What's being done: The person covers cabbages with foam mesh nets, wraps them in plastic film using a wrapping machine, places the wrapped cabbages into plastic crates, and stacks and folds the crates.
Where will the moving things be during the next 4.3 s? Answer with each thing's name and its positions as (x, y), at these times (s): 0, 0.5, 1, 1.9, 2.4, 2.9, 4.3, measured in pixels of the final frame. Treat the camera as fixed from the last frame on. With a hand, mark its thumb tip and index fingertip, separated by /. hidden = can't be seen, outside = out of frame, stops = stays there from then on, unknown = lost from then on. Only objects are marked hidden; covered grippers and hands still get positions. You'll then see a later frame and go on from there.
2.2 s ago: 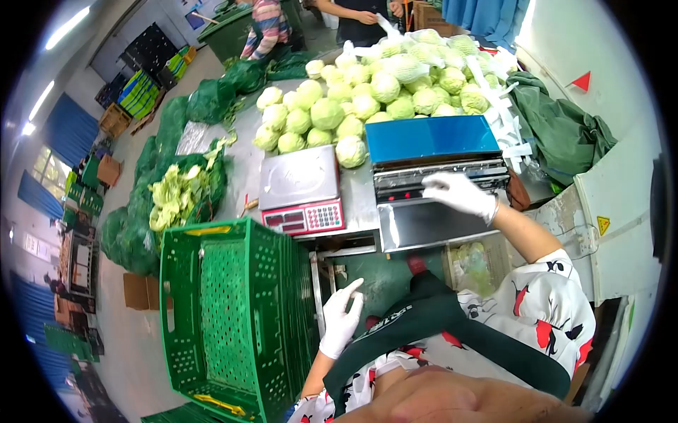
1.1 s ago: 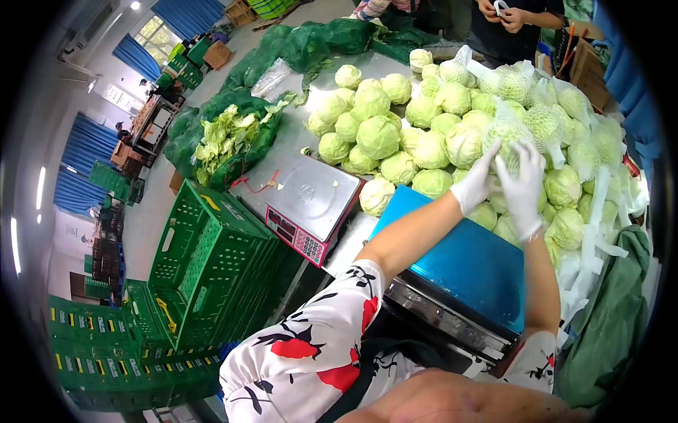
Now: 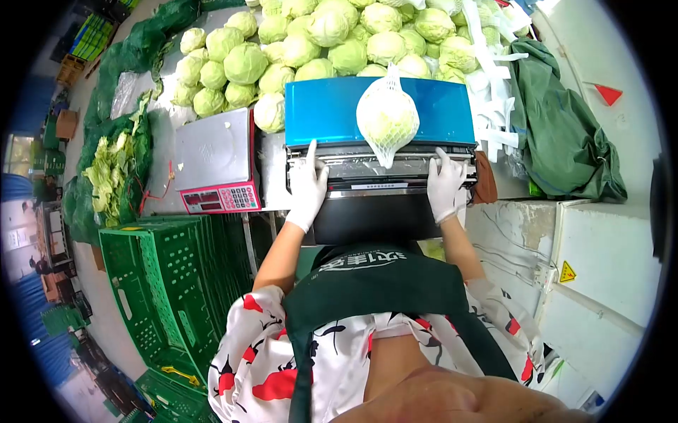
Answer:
cabbage in white foam net: (387, 116) (387, 116) (394, 170) (381, 239) (379, 260) (346, 279) (141, 200)
clear plastic wrapping film: (376, 166) (389, 101) (394, 171) (384, 244) (379, 257) hidden hidden
left hand: (326, 170)/(313, 146) (358, 143)/(338, 73) (380, 185)/(372, 159) (326, 236)/(331, 223) (355, 263)/(356, 255) (327, 249)/(366, 241) (302, 96)/(288, 75)
right hand: (435, 161)/(442, 153) (437, 138)/(441, 82) (413, 175)/(406, 156) (443, 231)/(440, 241) (379, 252)/(369, 248) (368, 244)/(360, 234) (430, 27)/(411, 23)

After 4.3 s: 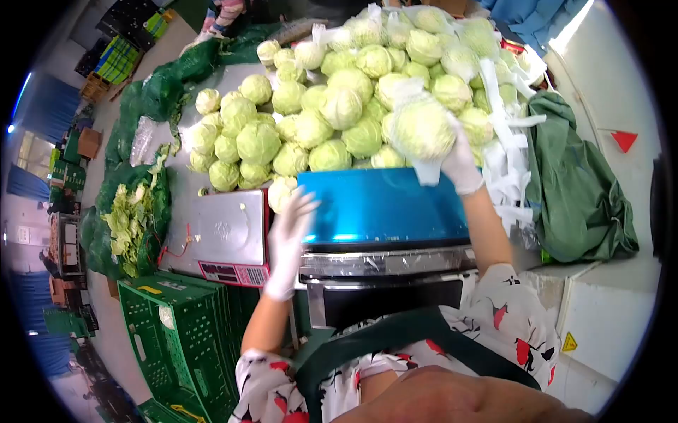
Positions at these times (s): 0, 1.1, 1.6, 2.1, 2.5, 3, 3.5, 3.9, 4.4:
cabbage in white foam net: (422, 129) (396, 239) (394, 225) (395, 315) (390, 315) (376, 332) (360, 359) (215, 323) (174, 352)
cabbage in white foam net: hidden hidden hidden hidden hidden hidden hidden (463, 76) (410, 53)
clear plastic wrapping film: hidden (394, 317) (394, 237) (393, 309) (390, 313) hidden hidden hidden hidden
left hand: (310, 219)/(296, 190) (317, 336)/(322, 301) (384, 243)/(376, 211) (376, 309)/(380, 320) (344, 328)/(351, 315) (360, 341)/(358, 341) (359, 353)/(386, 329) (185, 330)/(201, 309) (149, 358)/(154, 357)
right hand: (447, 118)/(427, 111) (485, 321)/(485, 317) (408, 235)/(409, 197) (410, 306)/(395, 311) (424, 330)/(429, 321) (388, 331)/(384, 328) (359, 346)/(350, 337) (442, 178)/(452, 157) (399, 45)/(410, 44)

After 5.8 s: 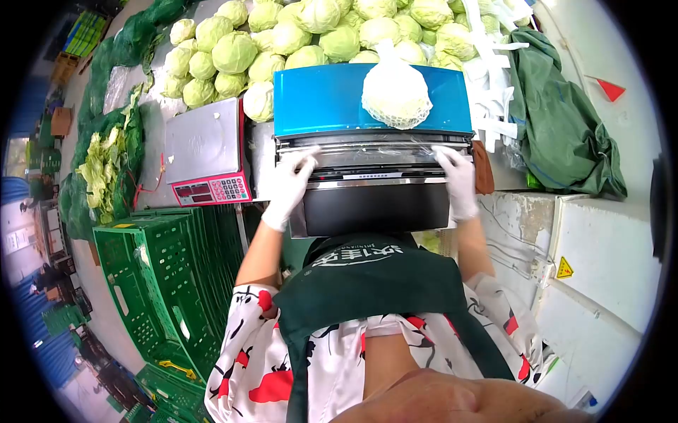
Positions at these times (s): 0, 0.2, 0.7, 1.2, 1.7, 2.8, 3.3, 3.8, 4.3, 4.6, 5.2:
cabbage in white foam net: (396, 95) (396, 95) (388, 84) (383, 225) (377, 216) (349, 253) (123, 272) (135, 265) (158, 251) (158, 251) hidden
cabbage in white foam net: hidden hidden hidden hidden hidden outside outside outside outside outside (396, 98)
clear plastic wrapping film: (376, 157) (385, 184) (387, 104) (377, 206) (374, 213) hidden hidden hidden hidden hidden hidden
left hand: (316, 167)/(315, 154) (302, 212)/(319, 192) (382, 104)/(375, 66) (363, 208)/(373, 219) (333, 239)/(335, 223) (337, 210)/(359, 207) (112, 293)/(114, 271) (111, 260)/(111, 258) (155, 159)/(157, 154) (198, 131)/(198, 123) (343, 119)/(318, 85)
right hand: (440, 156)/(437, 152) (504, 203)/(496, 200) (401, 112)/(400, 69) (400, 223)/(393, 221) (415, 234)/(411, 235) (386, 184)/(386, 173) outside outside outside outside (422, 126)/(454, 99)

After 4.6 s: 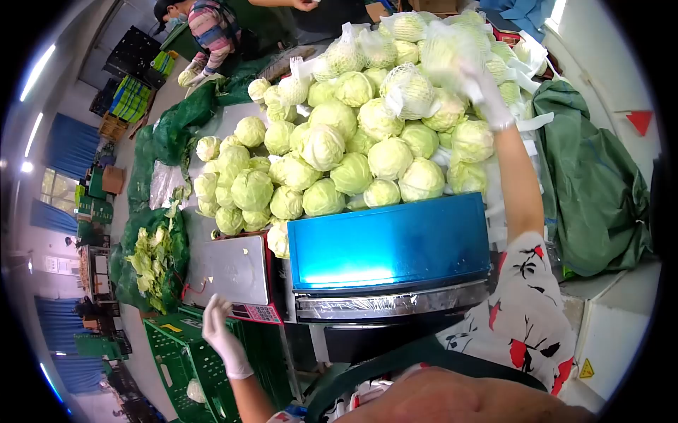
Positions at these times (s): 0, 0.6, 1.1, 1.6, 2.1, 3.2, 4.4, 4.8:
cabbage in white foam net: (450, 55) (399, 259) (399, 259) (392, 248) (387, 373) (393, 381) hidden (195, 400)
cabbage in white foam net: (409, 91) (409, 91) (409, 91) (409, 91) hidden hidden (411, 107) (380, 265)
clear plastic wrapping film: hidden hidden (381, 346) (393, 268) (381, 351) hidden hidden hidden
left hand: (218, 307)/(219, 294) (342, 295)/(314, 266) (317, 347)/(323, 341) (388, 281)/(371, 217) (373, 368)/(380, 359) (370, 370)/(374, 361) (174, 353)/(167, 349) (370, 279)/(353, 241)
right hand: (461, 75)/(456, 62) (416, 301)/(456, 263) (454, 351)/(450, 348) (402, 280)/(408, 216) (394, 375)/(390, 360) (390, 377)/(380, 368) (423, 103)/(412, 101) (384, 280)/(398, 234)

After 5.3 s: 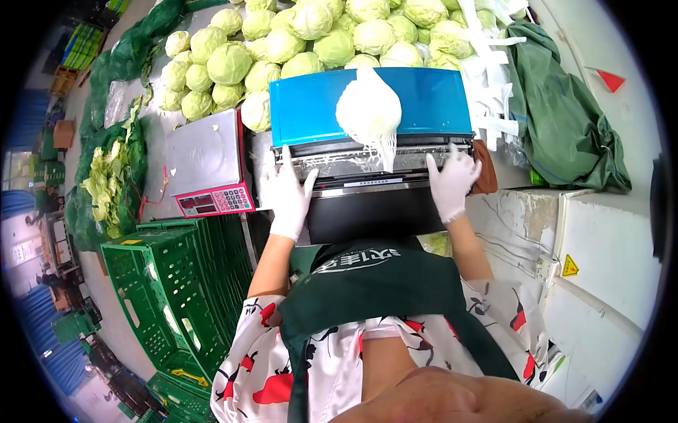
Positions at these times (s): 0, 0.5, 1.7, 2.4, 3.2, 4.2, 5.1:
cabbage in white foam net: (369, 109) (369, 109) (380, 220) (377, 253) (145, 285) (158, 304) (158, 304)
cabbage in white foam net: hidden hidden hidden hidden outside (393, 15) (386, 97)
clear plastic wrapping film: (369, 163) (365, 107) (379, 216) hidden hidden hidden (375, 161)
left hand: (311, 169)/(285, 145) (305, 176)/(268, 97) (338, 244)/(344, 226) (354, 244)/(355, 238) (133, 295)/(133, 276) (262, 110)/(256, 99) (313, 172)/(308, 151)
right hand: (435, 155)/(452, 143) (463, 147)/(464, 108) (411, 241)/(411, 229) (369, 246)/(353, 241) (403, 23)/(428, 6) (417, 3)/(396, 3) (434, 155)/(434, 147)

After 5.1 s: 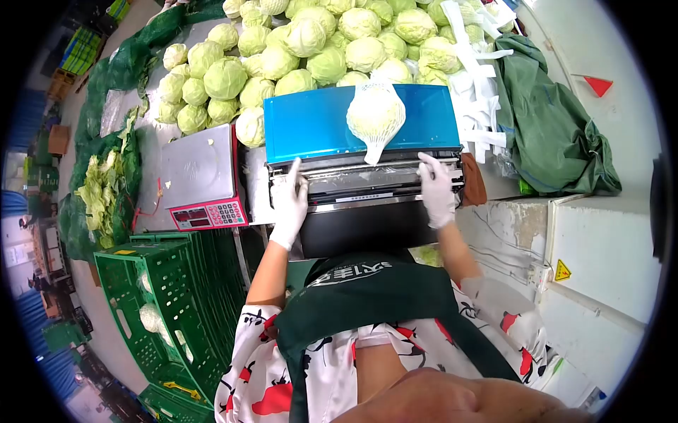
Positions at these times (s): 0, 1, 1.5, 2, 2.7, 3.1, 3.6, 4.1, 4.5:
cabbage in white foam net: (376, 113) (379, 242) (370, 235) (372, 258) (323, 255) (121, 312) hidden hidden hidden
cabbage in white foam net: outside outside outside outside outside outside outside outside (266, 2)
clear plastic wrapping film: (366, 176) (366, 215) (367, 231) hidden hidden hidden hidden hidden hidden
left hand: (306, 186)/(301, 166) (365, 248)/(364, 228) (334, 259)/(335, 244) (351, 268)/(350, 267) (298, 232)/(322, 226) (107, 322)/(110, 310) (179, 61)/(165, 58) outside (250, 14)/(248, 14)
right hand: (422, 168)/(422, 161) (395, 239)/(385, 227) (401, 248)/(396, 239) (394, 254)/(388, 257) (391, 167)/(391, 157) (372, 13)/(386, 11) outside outside outside

